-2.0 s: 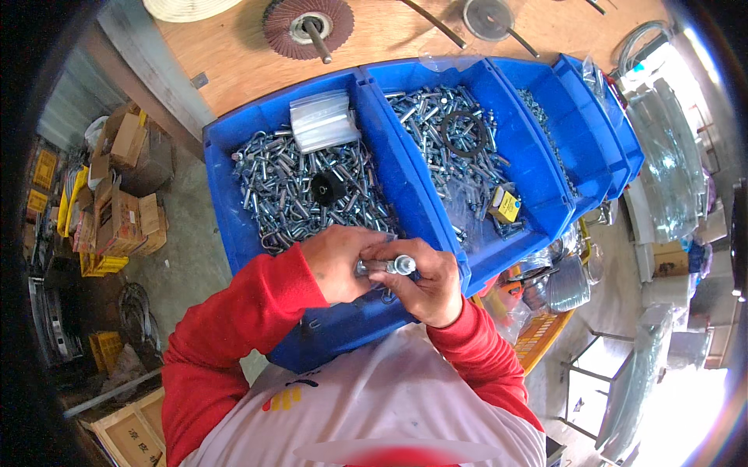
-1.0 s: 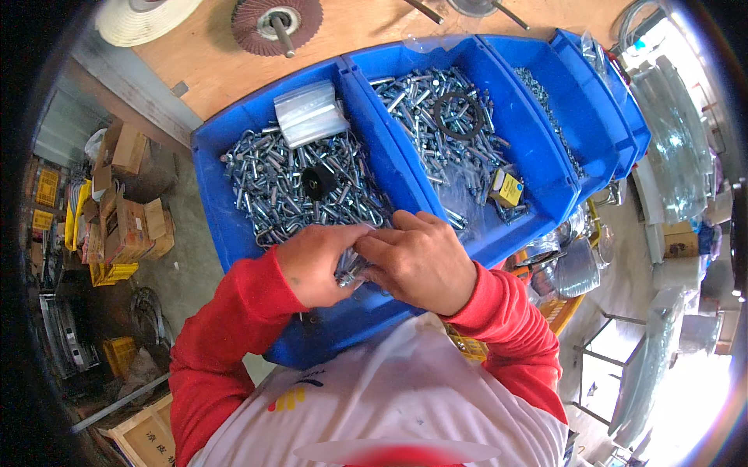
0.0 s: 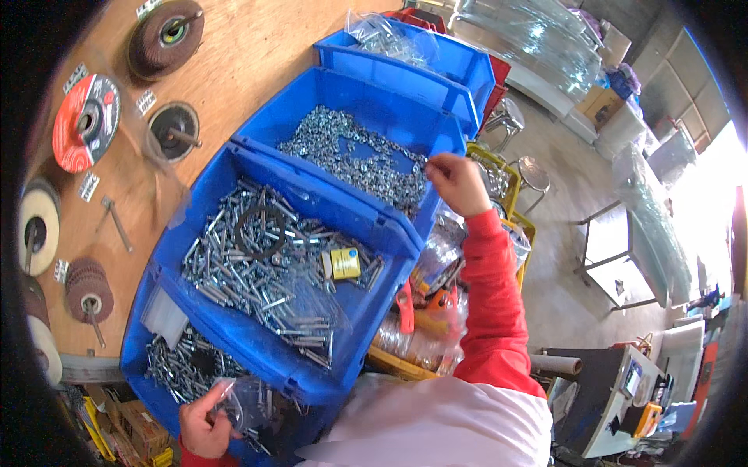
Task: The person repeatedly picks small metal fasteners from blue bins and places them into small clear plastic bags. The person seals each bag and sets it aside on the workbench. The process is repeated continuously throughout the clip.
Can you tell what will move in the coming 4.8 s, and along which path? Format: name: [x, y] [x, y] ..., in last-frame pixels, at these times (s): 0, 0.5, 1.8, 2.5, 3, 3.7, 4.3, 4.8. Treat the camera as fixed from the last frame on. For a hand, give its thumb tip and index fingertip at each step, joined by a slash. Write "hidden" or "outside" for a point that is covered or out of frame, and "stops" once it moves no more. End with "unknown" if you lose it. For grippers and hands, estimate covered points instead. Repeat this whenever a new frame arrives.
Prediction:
small clear zip bag: [247, 403] [237, 396] [242, 393] [252, 388] [244, 379] [248, 375] [233, 393] [185, 441]
handful of small metal nuts: hidden hidden [365, 179] [242, 389] [215, 377] hidden hidden hidden
left hand: [220, 413]/[227, 385] [212, 407]/[216, 377] [221, 400]/[225, 374] [248, 396]/[255, 375] [240, 393]/[236, 386] [241, 394]/[247, 360] [229, 412]/[226, 407] [160, 447]/[136, 424]
right hand: [424, 170]/[429, 165] [391, 189]/[383, 183] [364, 180]/[368, 176] [238, 402]/[230, 389] [219, 384]/[203, 373] [210, 371]/[197, 372] [250, 376]/[242, 372] [191, 406]/[173, 354]

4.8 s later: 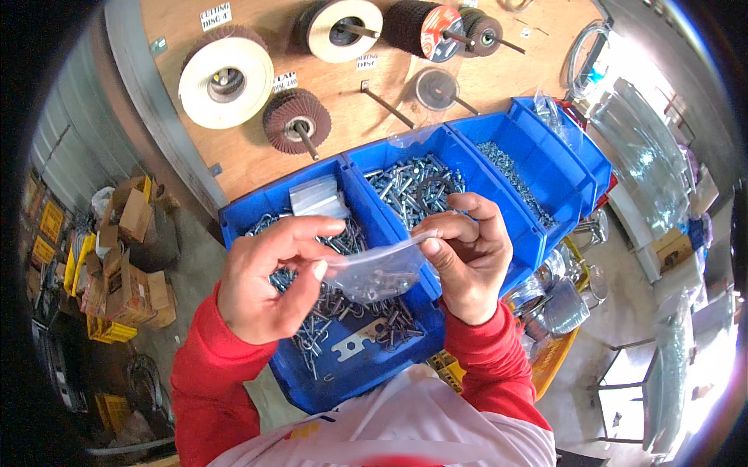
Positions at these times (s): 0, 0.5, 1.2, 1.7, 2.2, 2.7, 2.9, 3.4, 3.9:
small clear zip bag: [376, 273] [405, 301] [405, 298] [405, 298] [403, 288] [463, 310] [543, 232] hidden hidden
left hand: [329, 266]/[340, 222] [393, 280]/[394, 276] [392, 284]/[390, 282] [387, 286]/[382, 287] [371, 273]/[371, 273] [386, 315]/[379, 306] [299, 413]/[310, 407] [308, 427]/[312, 425] [321, 224]/[314, 225]
right hand: [416, 245]/[447, 198] [407, 274]/[420, 237] [410, 276]/[418, 271] [421, 279]/[430, 275] [434, 273]/[440, 273] [494, 292]/[495, 295] [579, 202]/[573, 208] [553, 159]/[548, 163] [351, 329]/[351, 317]

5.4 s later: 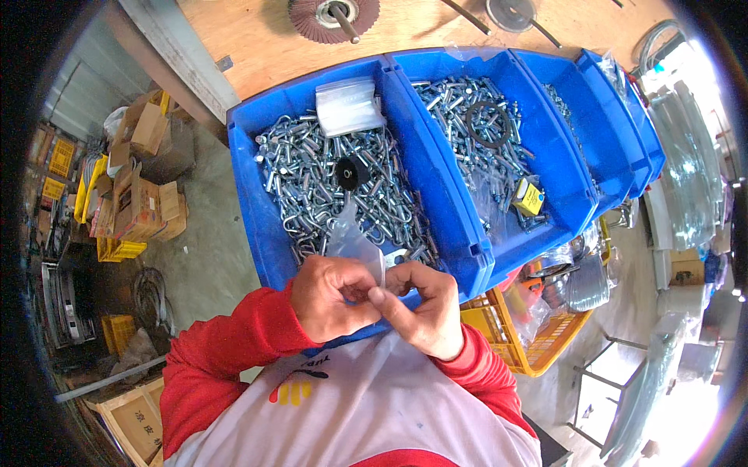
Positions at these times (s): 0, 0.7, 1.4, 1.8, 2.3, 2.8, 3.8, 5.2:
small clear zip bag: [353, 244] [383, 257] [348, 147] [349, 150] [358, 152] [391, 211] [369, 232] [395, 249]
bunch of silver hook bolts: hidden hidden [372, 212] [404, 250] [418, 228] [392, 219] hidden hidden
left hand: [383, 304]/[368, 302] [357, 273]/[356, 274] [306, 159]/[323, 138] [314, 158]/[330, 139] [337, 169]/[337, 150] [380, 244]/[378, 203] [366, 244]/[382, 226] [364, 268]/[385, 235]
right hand: [376, 297]/[387, 291] [395, 278]/[402, 293] [373, 220]/[376, 215] [393, 256]/[391, 245] [395, 235]/[395, 221] [385, 228]/[392, 213] [383, 254]/[370, 213] [463, 231]/[464, 221]

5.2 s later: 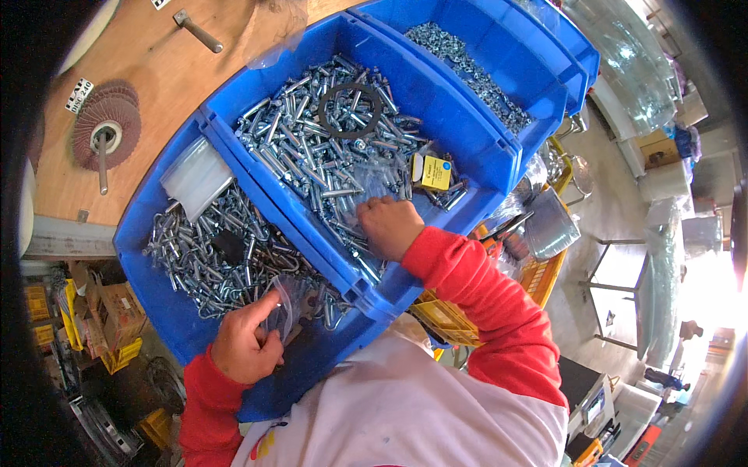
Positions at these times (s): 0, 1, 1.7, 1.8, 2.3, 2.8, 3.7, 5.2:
small clear zip bag: [293, 304] [286, 310] [293, 307] [291, 309] [286, 304] [286, 320] [298, 322] [279, 319]
bunch of silver bolts: [365, 218] [291, 313] [295, 335] [293, 341] hidden hidden hidden hidden
left hand: [271, 336]/[279, 293] [293, 317]/[292, 272] [290, 327]/[290, 286] [292, 328]/[291, 287] [293, 329]/[281, 281] [260, 331]/[271, 296] [281, 304]/[291, 284] [255, 306]/[265, 297]
right hand: [377, 232]/[375, 221] [279, 308]/[279, 297] [283, 336]/[269, 298] [275, 342]/[266, 299] [283, 324]/[264, 288] [302, 319]/[321, 326] [448, 125]/[443, 95] [474, 110]/[479, 104]

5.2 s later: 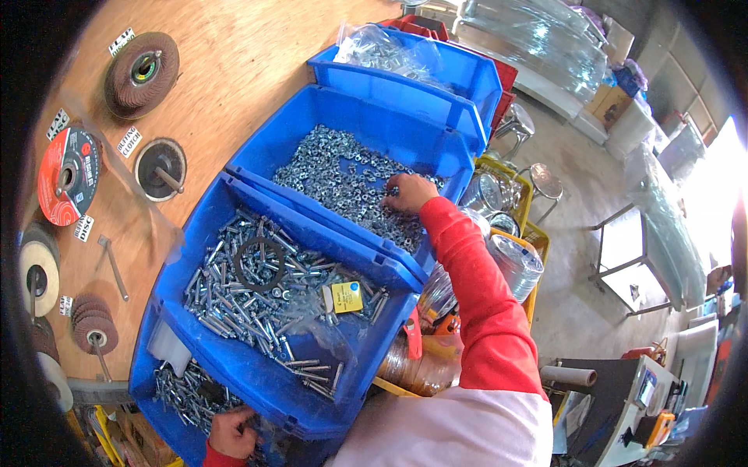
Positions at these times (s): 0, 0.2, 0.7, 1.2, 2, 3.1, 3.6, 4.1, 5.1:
small clear zip bag: [268, 438] [268, 439] [271, 434] [281, 421] [283, 421] [280, 431] [236, 466] outside outside
handful of small metal nuts: [392, 191] [389, 195] [419, 168] [323, 406] [268, 432] hidden hidden hidden hidden
left hand: [245, 431]/[252, 422] [247, 432]/[255, 418] [249, 431]/[257, 414] [268, 431]/[269, 410] [276, 432]/[279, 406] [278, 455]/[275, 445] [215, 466]/[210, 463] outside/[213, 461] outside
right hand: [387, 197]/[392, 186] [381, 201]/[390, 195] [423, 158]/[422, 155] [314, 413]/[306, 397] [264, 438]/[252, 416] [290, 420]/[286, 412] [254, 448]/[237, 441] [231, 464]/[211, 445] outside/[245, 466]

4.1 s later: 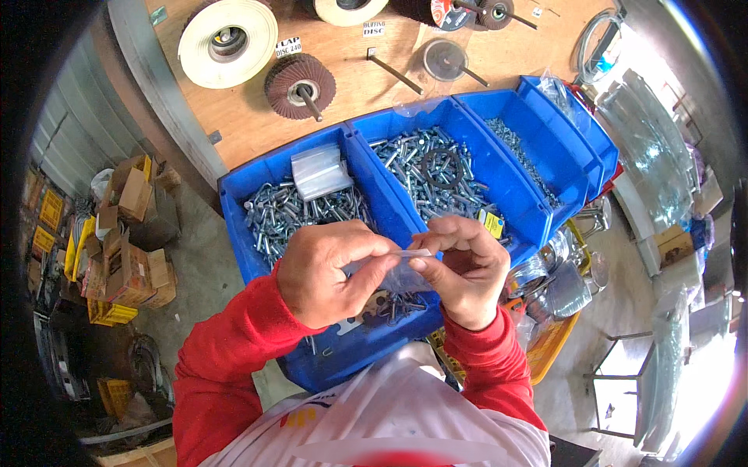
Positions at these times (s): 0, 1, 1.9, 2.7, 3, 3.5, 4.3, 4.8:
small clear zip bag: [403, 273] [392, 291] [393, 284] [529, 244] [596, 104] hidden hidden hidden
small clear zip bag: hidden hidden hidden hidden hidden [336, 172] [358, 288] [350, 307]
left hand: [393, 267]/[392, 251] [378, 286]/[378, 288] [359, 271]/[361, 271] [387, 245]/[385, 218] [316, 202]/[312, 190] [329, 174]/[315, 194] [329, 318]/[335, 321] [361, 344]/[346, 350]
right hand: [409, 264]/[427, 227] [404, 283]/[411, 277] [430, 279]/[437, 280] [529, 270]/[524, 271] [612, 96]/[617, 102] [467, 234]/[475, 213] [400, 272]/[413, 250] [351, 341]/[373, 337]

